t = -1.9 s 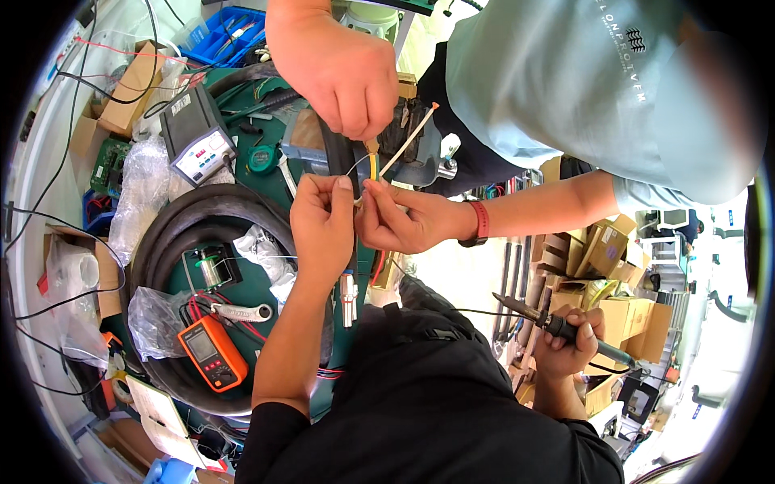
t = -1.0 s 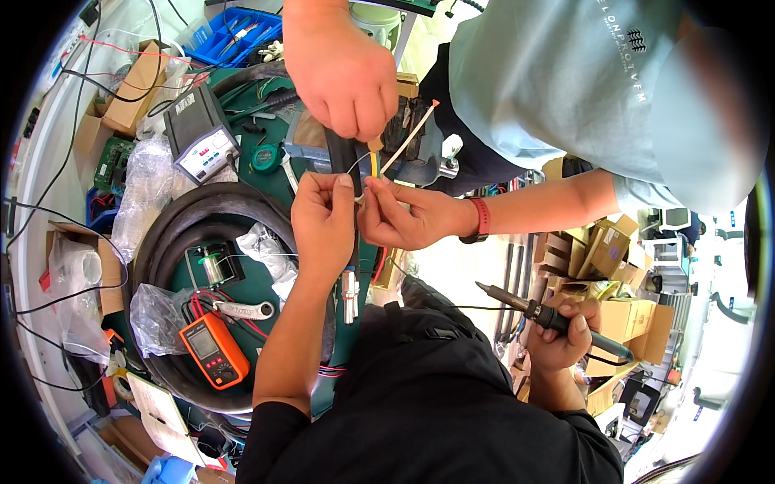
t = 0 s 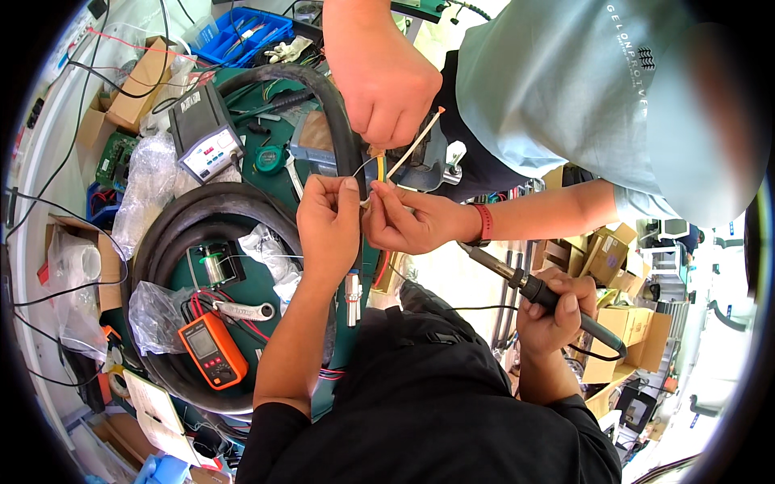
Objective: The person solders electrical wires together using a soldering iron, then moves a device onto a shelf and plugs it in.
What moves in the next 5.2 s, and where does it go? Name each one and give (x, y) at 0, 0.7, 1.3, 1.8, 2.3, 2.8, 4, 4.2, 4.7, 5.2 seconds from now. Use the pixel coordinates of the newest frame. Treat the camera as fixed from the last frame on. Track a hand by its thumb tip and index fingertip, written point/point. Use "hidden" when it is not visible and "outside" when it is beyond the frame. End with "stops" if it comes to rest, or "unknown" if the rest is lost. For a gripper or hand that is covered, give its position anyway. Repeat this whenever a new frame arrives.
soldering iron: (539, 292) (538, 294) (537, 296) (537, 302) (539, 304) (542, 289) (481, 186) (481, 186) (480, 182) (469, 199)
right hand: (574, 295)/(556, 290) (573, 298)/(554, 292) (572, 301)/(553, 295) (572, 311)/(556, 298) (572, 314)/(557, 301) (581, 305)/(562, 283) (470, 183)/(469, 170) (467, 183)/(467, 169) (477, 177)/(473, 168) (460, 203)/(462, 185)

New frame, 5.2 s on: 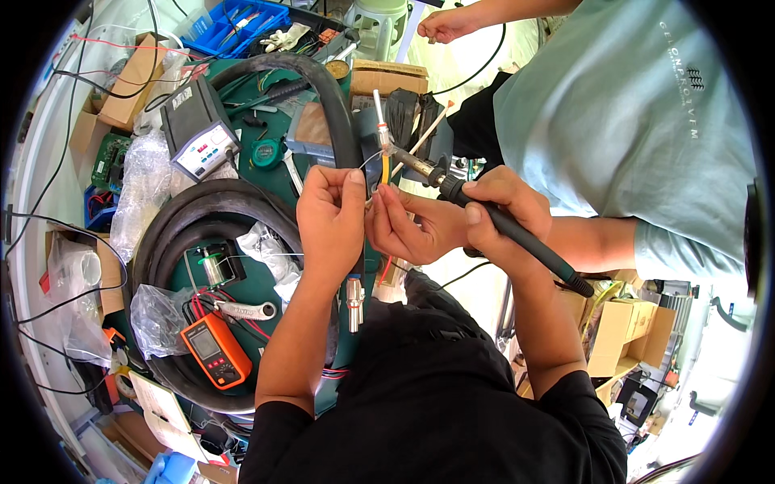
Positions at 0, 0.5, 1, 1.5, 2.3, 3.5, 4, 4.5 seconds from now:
soldering iron: (478, 203) (481, 200) (481, 200) (474, 207) (463, 212) (466, 211) (460, 211) (460, 211)
right hand: (468, 207)/(471, 188) (474, 199)/(475, 184) (475, 195)/(479, 182) (471, 201)/(474, 190) (460, 208)/(466, 200) (467, 213)/(472, 201) (459, 209)/(463, 200) (452, 208)/(463, 200)

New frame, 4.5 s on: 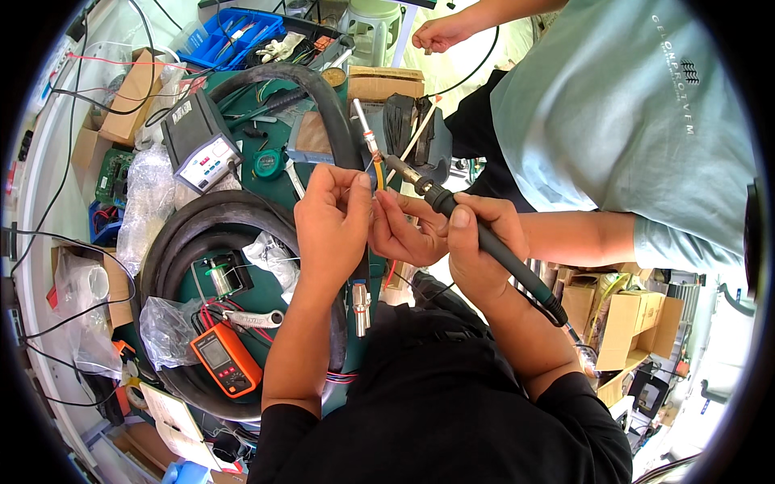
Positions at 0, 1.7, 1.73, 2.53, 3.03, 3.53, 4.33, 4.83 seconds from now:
soldering iron: (460, 213) (454, 214) (454, 214) (457, 211) (455, 210) (454, 210) (449, 219) (478, 209)
left hand: (366, 177)/(358, 184) (365, 177)/(358, 188) (365, 177)/(359, 188) (373, 177)/(365, 187) (371, 174)/(363, 183) (375, 173)/(364, 180) (373, 170)/(364, 179) (350, 186)/(348, 191)
right hand: (452, 211)/(463, 202) (449, 209)/(460, 203) (448, 209)/(460, 203) (449, 208)/(459, 203) (447, 206)/(458, 201) (447, 206)/(459, 200) (442, 213)/(452, 203) (475, 204)/(479, 193)

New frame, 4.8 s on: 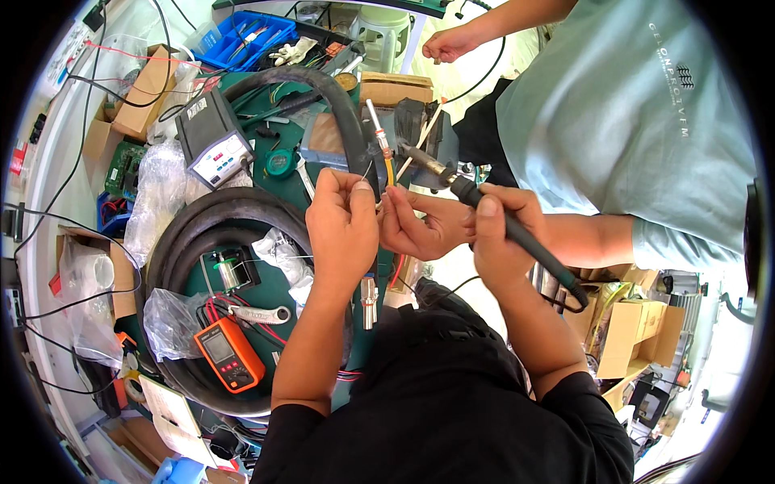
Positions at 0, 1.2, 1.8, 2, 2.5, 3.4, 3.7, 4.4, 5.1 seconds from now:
soldering iron: (484, 206) (470, 203) stops
thin silver solder wire: (367, 173) (383, 169) (383, 169) (382, 169) (380, 171) (384, 165) (385, 162) (372, 171) (376, 167)
left hand: (364, 182)/(361, 188) (375, 176)/(377, 178) (377, 174)/(378, 177) (377, 174)/(377, 177) (374, 178)/(373, 182) (380, 171)/(376, 177) (379, 169)/(372, 174) (367, 180)/(362, 184) (373, 174)/(367, 182)
right hand: (481, 201)/(485, 191) (468, 218)/(458, 198) (464, 213)/(459, 192) (469, 215)/(460, 194) (473, 209)/(472, 184) (464, 214)/(466, 193) (464, 212)/(467, 193) (478, 203)/(477, 179) (472, 202)/(470, 181)

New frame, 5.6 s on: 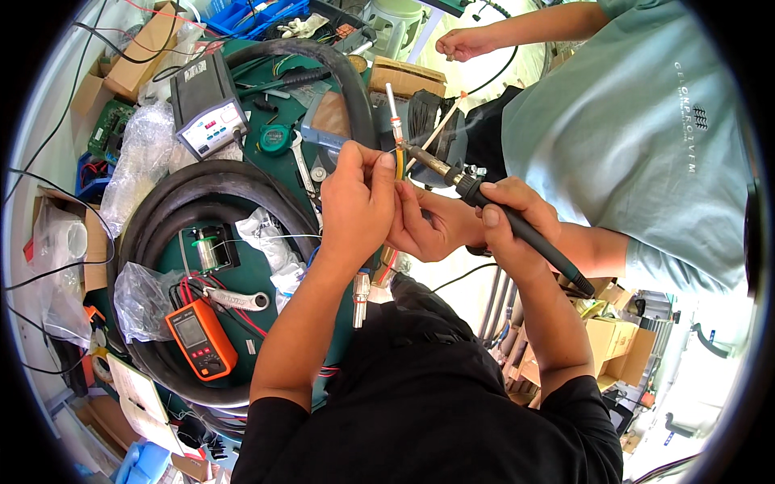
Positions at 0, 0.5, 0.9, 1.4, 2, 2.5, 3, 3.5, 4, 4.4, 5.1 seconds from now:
soldering iron: (487, 202) (495, 199) (490, 203) (482, 212) (471, 217) (465, 222) (461, 225) (463, 226) (462, 226) (459, 232) (453, 232)
thin silver solder wire: (392, 150) (370, 157) (381, 157) (380, 156) (382, 155) (384, 150) stops
left hand: (387, 158)/(378, 166) (367, 167)/(369, 168) (377, 168)/(370, 174) (378, 165)/(370, 173) (381, 160)/(373, 172) (385, 159)/(374, 169) (389, 159)/(379, 169) (387, 162)/(377, 171) (390, 160)/(381, 169) stops
right hand: (486, 206)/(487, 185) (500, 209)/(500, 185) (489, 207)/(491, 186) (489, 215)/(488, 197) (476, 221)/(479, 206) (469, 226)/(475, 207) (464, 227)/(469, 211) (466, 227)/(473, 211) (466, 233)/(470, 213) (460, 236)/(463, 217) (457, 235)/(458, 216)

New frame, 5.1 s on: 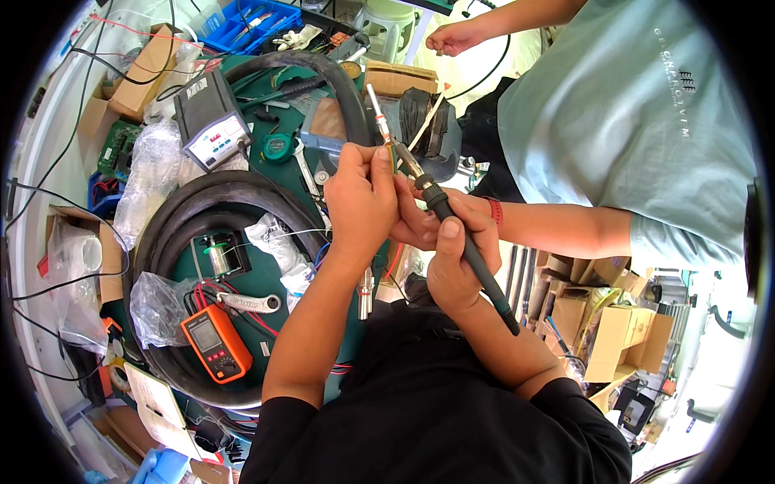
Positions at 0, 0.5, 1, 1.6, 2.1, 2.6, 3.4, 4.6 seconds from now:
soldering iron: (448, 220) (524, 246) (562, 293) (612, 279) (630, 207) (562, 65) outside (181, 29)
thin silver solder wire: (384, 145) (236, 251) (275, 313) stops
thick black multi-wire cable: (356, 128) (356, 128) (356, 128) (356, 128) (358, 131) (355, 118) (355, 134) (356, 145)
left hand: (383, 152)/(377, 162) (200, 235)/(197, 219) (163, 368)/(160, 360) (385, 330)/(372, 314) (390, 196)/(364, 190) (359, 184)/(351, 182) (355, 218)/(334, 231) (355, 231)/(346, 220)
right hand: (451, 223)/(453, 204) (564, 285)/(543, 242) (591, 337)/(583, 287) (640, 309)/(633, 273) (660, 249)/(646, 205) (619, 85)/(575, 56) outside outside/(177, 12)

